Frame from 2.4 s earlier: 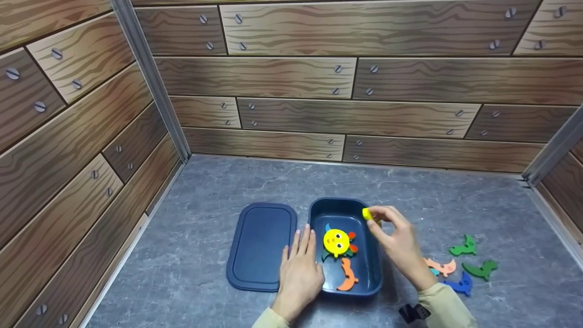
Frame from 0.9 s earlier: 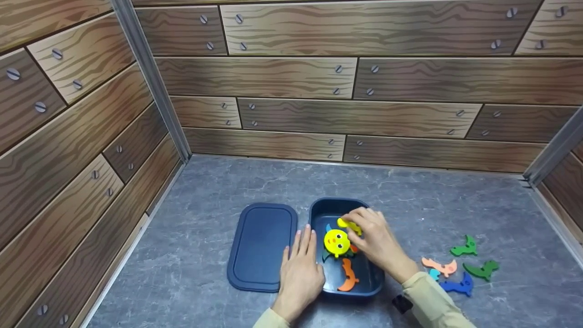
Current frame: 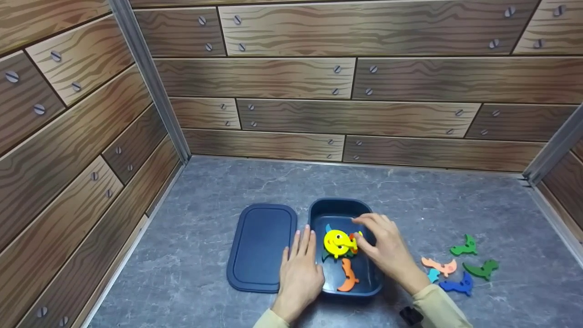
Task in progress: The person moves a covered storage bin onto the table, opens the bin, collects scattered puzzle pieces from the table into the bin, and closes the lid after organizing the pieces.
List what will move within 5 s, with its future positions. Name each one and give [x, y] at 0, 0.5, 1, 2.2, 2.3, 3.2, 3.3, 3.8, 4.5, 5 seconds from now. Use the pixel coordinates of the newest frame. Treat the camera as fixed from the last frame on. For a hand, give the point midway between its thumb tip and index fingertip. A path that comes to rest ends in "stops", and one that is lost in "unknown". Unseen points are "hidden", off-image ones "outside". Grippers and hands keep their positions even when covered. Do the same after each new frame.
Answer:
pink curved puzzle piece: [440, 266] [440, 266] hidden [423, 262] [423, 262] [416, 248] [414, 246] [411, 243] [407, 232] [390, 224]
right hand: [359, 231] [386, 235] [413, 247] [424, 264] [424, 264] [415, 246] [413, 243] [412, 234] [413, 225] [395, 219]

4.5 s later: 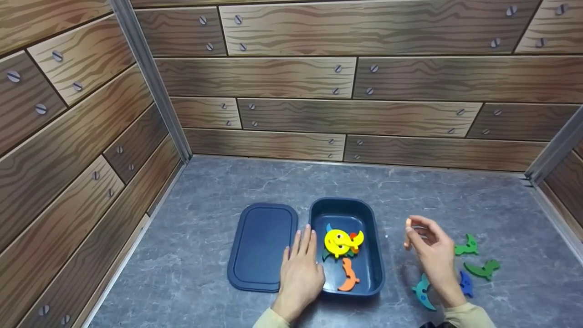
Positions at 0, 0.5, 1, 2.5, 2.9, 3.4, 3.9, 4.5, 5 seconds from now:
pink curved puzzle piece: [408, 232] [391, 224] [370, 215] [360, 278] stops
right hand: [414, 225] [396, 219] [375, 214] [346, 233] [359, 234] [378, 240] [395, 255] [413, 278] [417, 287]

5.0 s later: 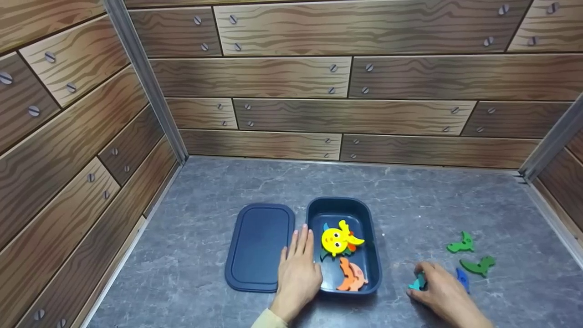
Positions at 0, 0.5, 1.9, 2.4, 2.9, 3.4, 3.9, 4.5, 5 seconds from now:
turquoise curved puzzle piece: [417, 283] [420, 277] [411, 261] [406, 245] [404, 236] [393, 228] [379, 222] [360, 218] [345, 228]
right hand: [414, 285] [421, 279] [410, 273] [406, 252] [408, 238] [399, 231] [386, 227] [366, 226] [351, 234]

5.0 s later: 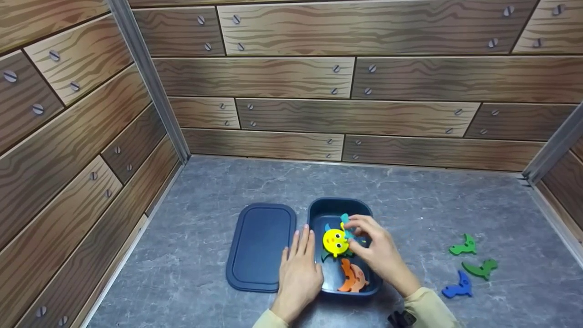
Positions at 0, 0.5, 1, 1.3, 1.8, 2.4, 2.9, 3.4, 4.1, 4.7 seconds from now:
turquoise curved puzzle piece: [347, 229] [342, 236] [341, 237] [340, 237] [338, 236] [332, 245] stops
right hand: [353, 235] [347, 240] [344, 240] [343, 240] [341, 238] [347, 236] [383, 232] [416, 237] [446, 246] [455, 245]

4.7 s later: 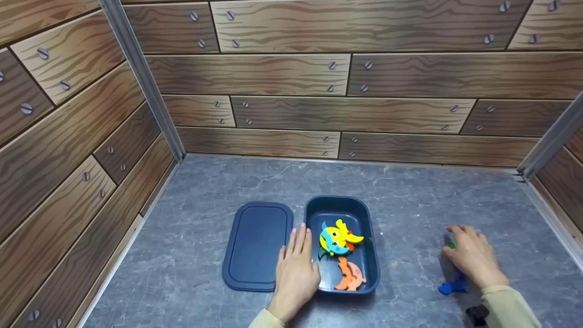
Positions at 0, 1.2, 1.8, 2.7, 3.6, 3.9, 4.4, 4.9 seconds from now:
bright green puzzle piece: [452, 245] [442, 243] [437, 246] [415, 237] [395, 226] [390, 220] [378, 213] [364, 212]
right hand: [451, 242] [447, 250] [441, 249] [417, 239] [400, 226] [395, 221] [384, 218] [370, 218]

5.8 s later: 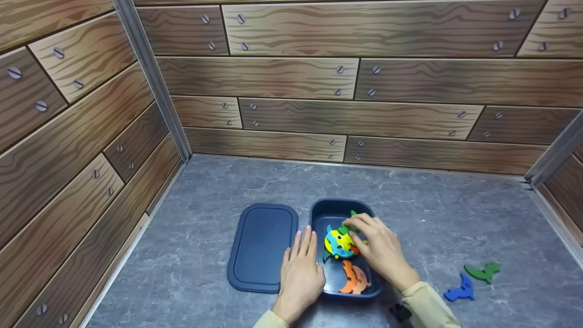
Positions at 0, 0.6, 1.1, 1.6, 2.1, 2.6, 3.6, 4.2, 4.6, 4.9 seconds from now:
bright green puzzle piece: [348, 224] [337, 231] [332, 222] stops
dark green puzzle piece: [483, 272] [483, 272] [483, 272] [483, 272] [483, 272] [481, 272] [478, 272] [474, 268] [471, 266] [467, 262]
right hand: [352, 232] [350, 234] [365, 233] [390, 236] [426, 241] [449, 248] [471, 268] [470, 270] [467, 269] [464, 263]

